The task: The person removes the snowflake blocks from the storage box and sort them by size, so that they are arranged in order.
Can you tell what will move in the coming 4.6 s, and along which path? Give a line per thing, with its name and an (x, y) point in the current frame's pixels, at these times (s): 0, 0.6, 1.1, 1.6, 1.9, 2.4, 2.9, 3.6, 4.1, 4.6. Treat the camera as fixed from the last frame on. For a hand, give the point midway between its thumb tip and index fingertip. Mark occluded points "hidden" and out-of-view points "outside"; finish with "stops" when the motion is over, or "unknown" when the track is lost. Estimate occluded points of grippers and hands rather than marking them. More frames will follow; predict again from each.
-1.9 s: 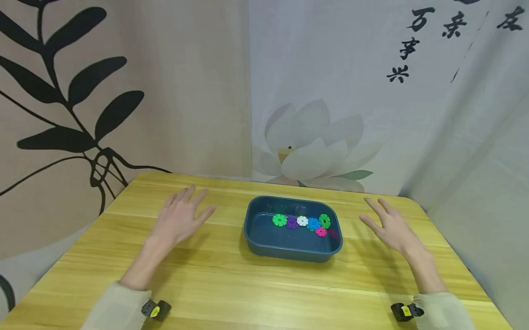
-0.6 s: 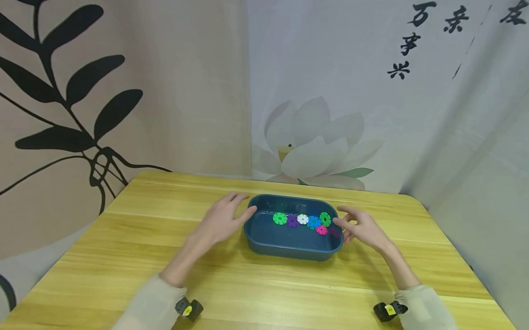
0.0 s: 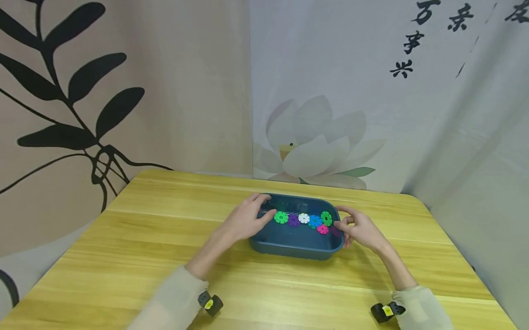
large light green snowflake block: (281, 217) (281, 217) (283, 218) (281, 222) (282, 221) (282, 212) (267, 205) (241, 200) (243, 207) (249, 211)
left hand: (269, 205) (279, 210) (280, 212) (279, 223) (281, 223) (279, 211) (263, 201) (237, 196) (239, 205) (243, 209)

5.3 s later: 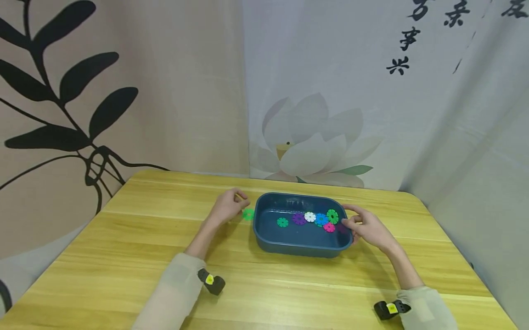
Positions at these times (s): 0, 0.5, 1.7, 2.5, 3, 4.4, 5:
purple snowflake block: (299, 219) (299, 219) (293, 211) (299, 228) (296, 219) (235, 205) (231, 214)
left hand: (244, 201) (265, 197) (291, 211) (293, 227) (290, 216) (229, 202) (225, 212)

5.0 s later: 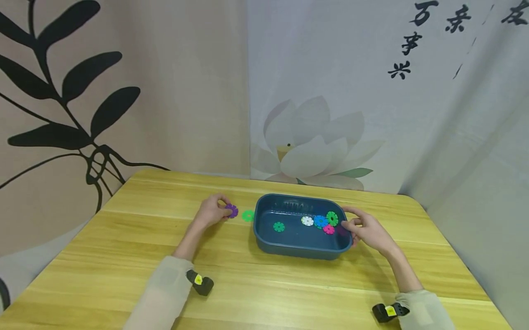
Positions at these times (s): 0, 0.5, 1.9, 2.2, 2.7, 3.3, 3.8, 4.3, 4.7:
left hand: (226, 209) (225, 209) (273, 203) (284, 208) (302, 214) (313, 215) (313, 218) (309, 224) (307, 227)

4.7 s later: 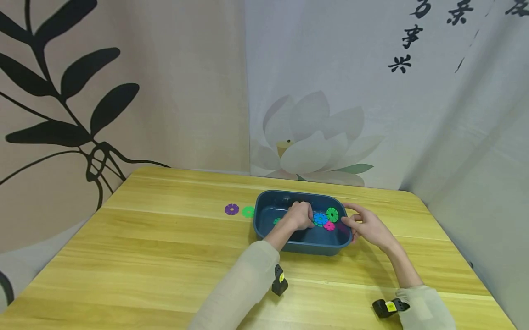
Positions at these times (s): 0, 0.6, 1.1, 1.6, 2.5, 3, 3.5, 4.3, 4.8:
blue snowflake block: (320, 218) (322, 223) (318, 218) (318, 215) (306, 198) (280, 187) (244, 186) (218, 193) (215, 200)
left hand: (307, 223) (314, 224) (310, 218) (313, 211) (303, 194) (276, 183) (242, 182) (216, 189) (211, 196)

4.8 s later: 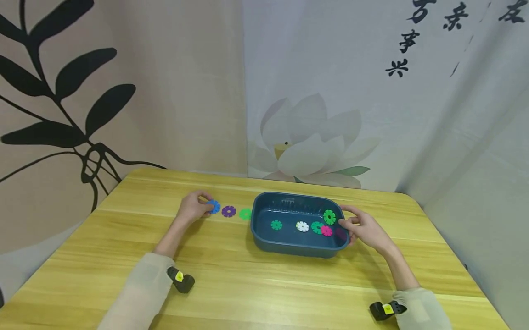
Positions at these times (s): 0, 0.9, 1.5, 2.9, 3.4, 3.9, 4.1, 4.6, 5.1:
large teal green snowflake block: (317, 227) (317, 227) (317, 227) (317, 227) (317, 227) (319, 227) (319, 227) (316, 227) (311, 219)
left hand: (208, 204) (211, 199) (234, 196) (307, 217) (316, 222) (317, 223) (317, 228) (312, 223) (307, 214)

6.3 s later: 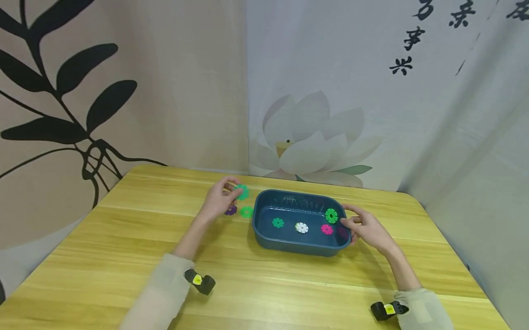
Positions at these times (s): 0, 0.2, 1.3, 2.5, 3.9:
large teal green snowflake block: (241, 192) (228, 192) (200, 204) hidden (201, 206)
left hand: (236, 188) (224, 187) (195, 201) (220, 195) (313, 218)

